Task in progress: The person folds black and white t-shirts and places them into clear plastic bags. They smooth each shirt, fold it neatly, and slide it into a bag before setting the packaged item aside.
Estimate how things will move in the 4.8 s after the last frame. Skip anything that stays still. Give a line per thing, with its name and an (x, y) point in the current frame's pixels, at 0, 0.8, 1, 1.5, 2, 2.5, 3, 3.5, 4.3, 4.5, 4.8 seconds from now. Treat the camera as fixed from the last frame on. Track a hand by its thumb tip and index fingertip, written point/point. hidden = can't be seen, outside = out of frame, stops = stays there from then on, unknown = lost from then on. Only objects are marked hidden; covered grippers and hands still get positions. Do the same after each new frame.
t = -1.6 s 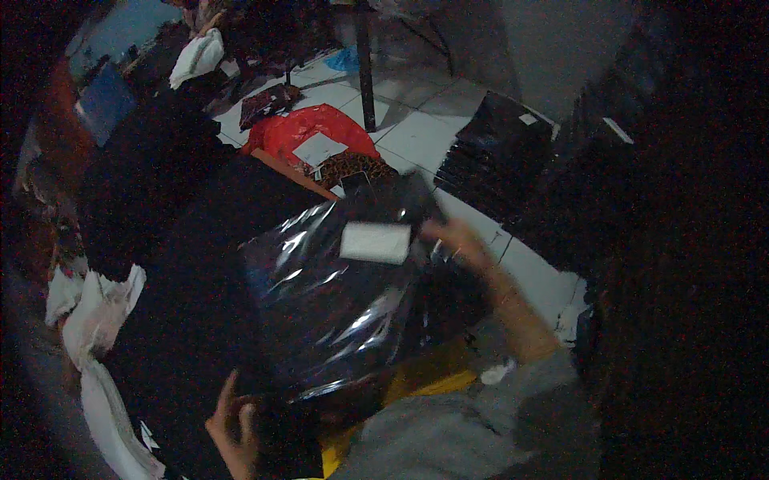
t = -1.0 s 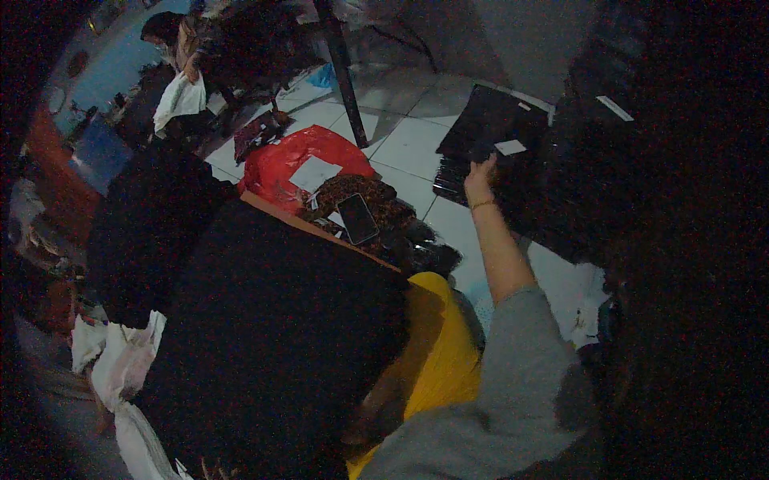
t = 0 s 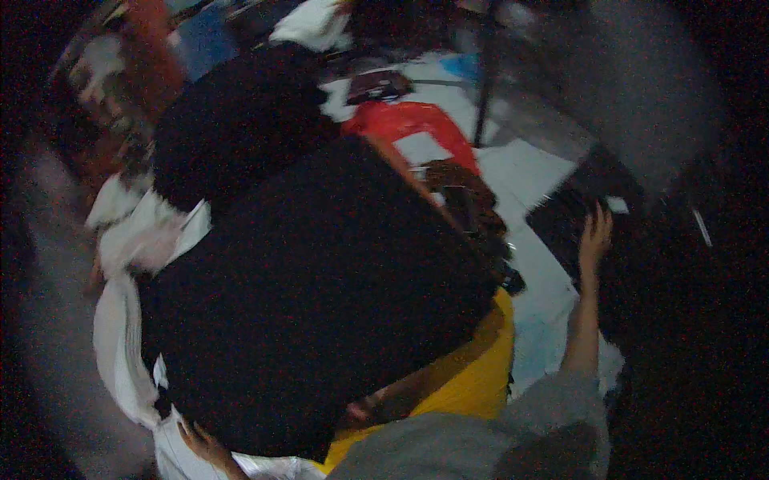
black t-shirt with red lettering: (318, 294) (284, 323) (281, 323) (271, 332) (279, 339) (289, 347) (264, 340) (261, 335) (243, 342) stops
left hand: (192, 423)/(174, 416) (207, 444)/(213, 448) (185, 447)/(193, 455) (167, 447)/(175, 456) (210, 456)/(212, 463) (271, 469)/(274, 477) (165, 412)/(180, 415) (190, 427)/(204, 437) (222, 398)/(202, 379) (246, 364)/(225, 343) (261, 364)/(239, 342)
right hand: (589, 217)/(597, 203) (333, 410)/(316, 400) (378, 382)/(362, 373) (381, 373)/(377, 348) (493, 335)/(477, 325) (517, 333)/(510, 321) (419, 186)/(429, 192) (439, 228)/(448, 224) (362, 314)/(353, 289) (249, 316)/(250, 303) (220, 322)/(218, 300)

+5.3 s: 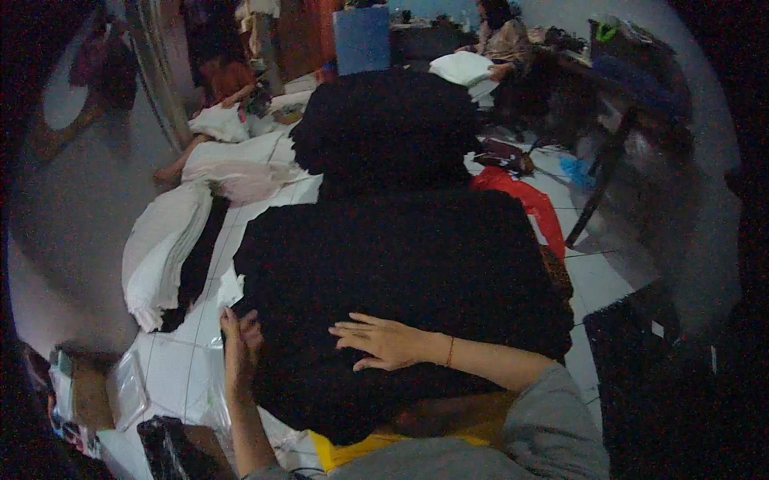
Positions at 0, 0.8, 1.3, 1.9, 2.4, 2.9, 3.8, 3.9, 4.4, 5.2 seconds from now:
black t-shirt with red lettering: (402, 294) (405, 281) (401, 279) (400, 281) (389, 291) (373, 305) (396, 311) (404, 307) (407, 303) (421, 297)
left hand: (229, 309)/(237, 303) (280, 211)/(268, 217) (262, 203)/(255, 206) (266, 200)/(260, 214) (252, 235)/(255, 240) (278, 269)/(270, 272) (259, 269)/(254, 259) (249, 256)/(247, 249) (238, 251)/(229, 239) (364, 289)/(366, 263)
right hand: (355, 358)/(340, 340) (522, 198)/(517, 203) (530, 199)/(531, 201) (524, 196)/(530, 198) (550, 228)/(545, 221) (367, 262)/(360, 246) (535, 266)/(527, 248) (542, 267)/(534, 252) (551, 289)/(536, 277) (525, 246)/(532, 240)

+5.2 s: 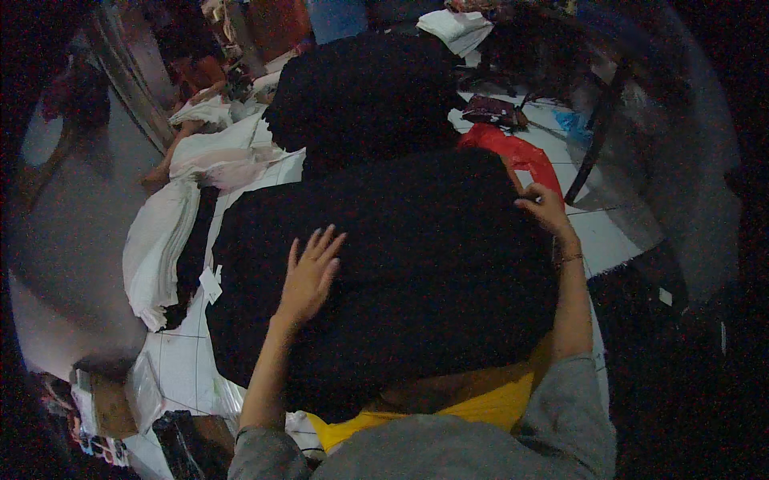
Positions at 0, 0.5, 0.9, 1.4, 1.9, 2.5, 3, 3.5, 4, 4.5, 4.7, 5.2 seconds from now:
black t-shirt with red lettering: (396, 270) (388, 275) (326, 298) (303, 297) (318, 303) (373, 301) (390, 291) (389, 304) (400, 314) (383, 304) (413, 292) (424, 287)
clear plastic bag: hidden hidden hidden hidden hidden hidden hidden hidden hidden (210, 386) (210, 386) (235, 387)
left hand: (338, 266)/(339, 239) (427, 297)/(428, 263) (333, 242)/(354, 204) (162, 308)/(169, 282) (351, 368)/(367, 367) (431, 367)/(431, 385) (356, 231)/(353, 202) (375, 381)/(372, 331) (322, 333)/(306, 314) (297, 256)/(289, 256) (207, 370)/(213, 370) (298, 403)/(290, 403)
right hand: (514, 207)/(522, 199) (534, 215)/(535, 206) (439, 249)/(427, 216) (257, 318)/(242, 291) (327, 222)/(336, 225) (423, 218)/(436, 212) (422, 253)/(435, 224) (464, 368)/(453, 339) (506, 331)/(516, 312) (451, 256)/(459, 239) (460, 253)/(471, 234) (472, 248)/(482, 230)

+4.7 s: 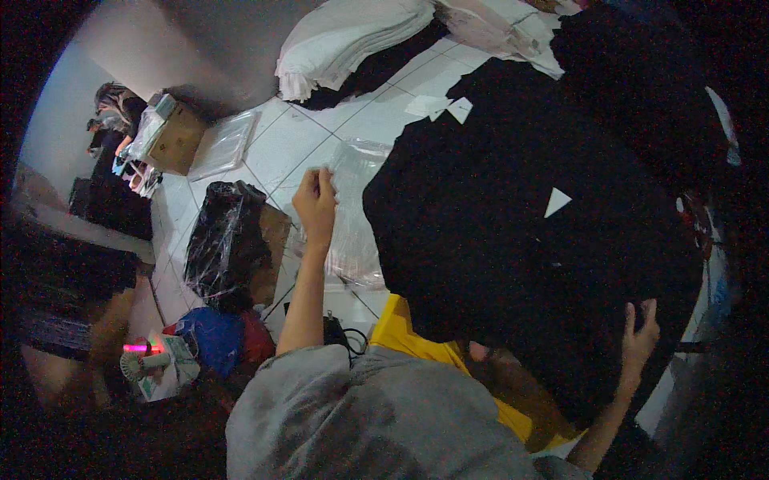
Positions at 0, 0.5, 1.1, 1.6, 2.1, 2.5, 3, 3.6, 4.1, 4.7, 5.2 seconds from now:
black t-shirt with red lettering: (571, 288) (577, 292) (573, 290) (575, 302) (551, 409) (546, 449) (548, 345) (555, 321) (604, 255) (638, 289) (630, 284)
clear plastic bag: (352, 216) (342, 211) (341, 212) (333, 220) (523, 222) (621, 269) (643, 243) (668, 255) (645, 251) (653, 293) (631, 284)
left hand: (335, 178)/(340, 182) (377, 268)/(368, 261) (362, 264)/(359, 262) (293, 217)/(303, 222) (511, 210)/(524, 206) (590, 314)/(615, 304) (609, 275)/(620, 271) (596, 225)/(608, 187) (535, 242)/(536, 189) (589, 269)/(602, 218) (607, 184)/(606, 154)
right hand: (630, 307)/(644, 302) (636, 312)/(648, 307) (634, 309)/(646, 302) (625, 321)/(639, 297) (582, 459)/(577, 434) outside (558, 414)/(574, 396) (564, 416)/(555, 400) (618, 329)/(607, 306) (614, 400)/(615, 380) (646, 333)/(645, 314)

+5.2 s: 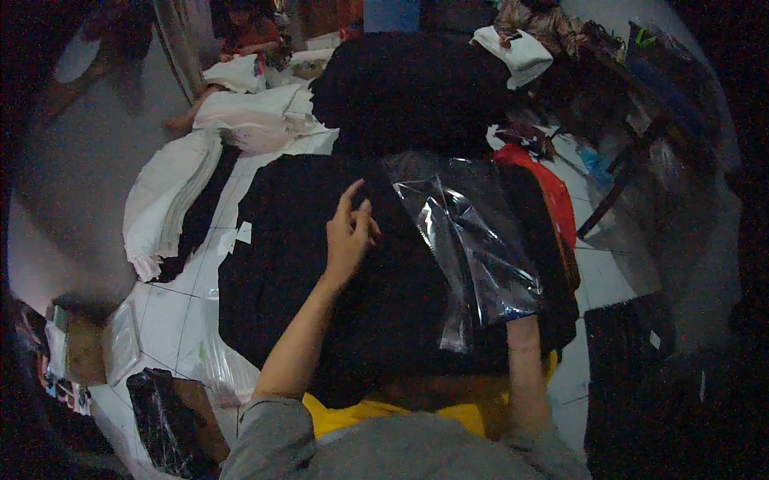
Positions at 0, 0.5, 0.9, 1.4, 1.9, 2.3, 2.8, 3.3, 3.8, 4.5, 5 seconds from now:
black t-shirt with red lettering: (469, 246) (447, 247) (452, 242) (444, 247) (430, 264) (424, 276) (419, 275) (461, 258) (398, 264) (401, 241) (397, 256)
clear plastic bag: (469, 246) (447, 247) (452, 242) (444, 251) (430, 264) (419, 273) (408, 270) (462, 245) (398, 248) (401, 245) (397, 262)
left hand: (371, 204)/(361, 183) (379, 217)/(383, 230) (382, 220)/(381, 228) (384, 222)/(355, 211) (376, 191)/(392, 151) (366, 204)/(363, 175) (500, 245)/(513, 236) (373, 89)/(367, 66) (277, 81)/(280, 88) (338, 322)/(338, 319) (374, 189)/(361, 166)
right hand: (517, 263)/(504, 252) (402, 209)/(409, 191) (387, 199)/(385, 176) (425, 294)/(421, 258) (452, 361)/(466, 313) (451, 345)/(445, 328) (448, 365)/(447, 380) (631, 262)/(628, 250) (525, 100)/(513, 103) (478, 318)/(477, 318) (408, 197)/(418, 168)

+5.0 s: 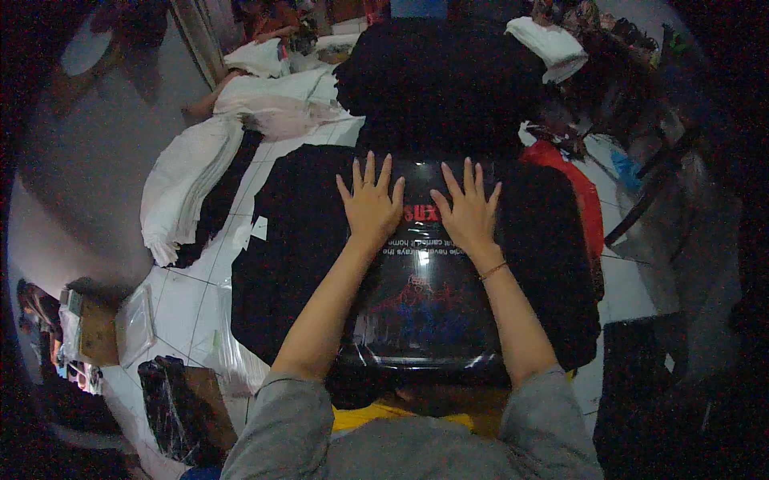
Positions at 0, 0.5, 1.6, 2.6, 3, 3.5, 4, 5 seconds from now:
black t-shirt with red lettering: (421, 258) (426, 251) (410, 224) (413, 228) (420, 228) (417, 227) (405, 230) (458, 297)
clear plastic bag: (421, 264) (426, 257) (411, 230) (413, 231) (419, 230) (417, 227) (405, 230) (458, 297)
left hand: (400, 185)/(386, 159) (421, 272)/(428, 237) (486, 311)/(488, 302) (181, 316)/(176, 302) (334, 304)/(335, 298) (335, 278)/(325, 265) (325, 275)/(305, 247) (393, 292)/(387, 258)
right hand: (436, 196)/(447, 166) (442, 281)/(446, 243) (506, 281)/(489, 273) (510, 281)/(508, 271) (496, 308)/(500, 299) (496, 283)/(506, 283) (405, 290)/(405, 276) (489, 308)/(501, 269)

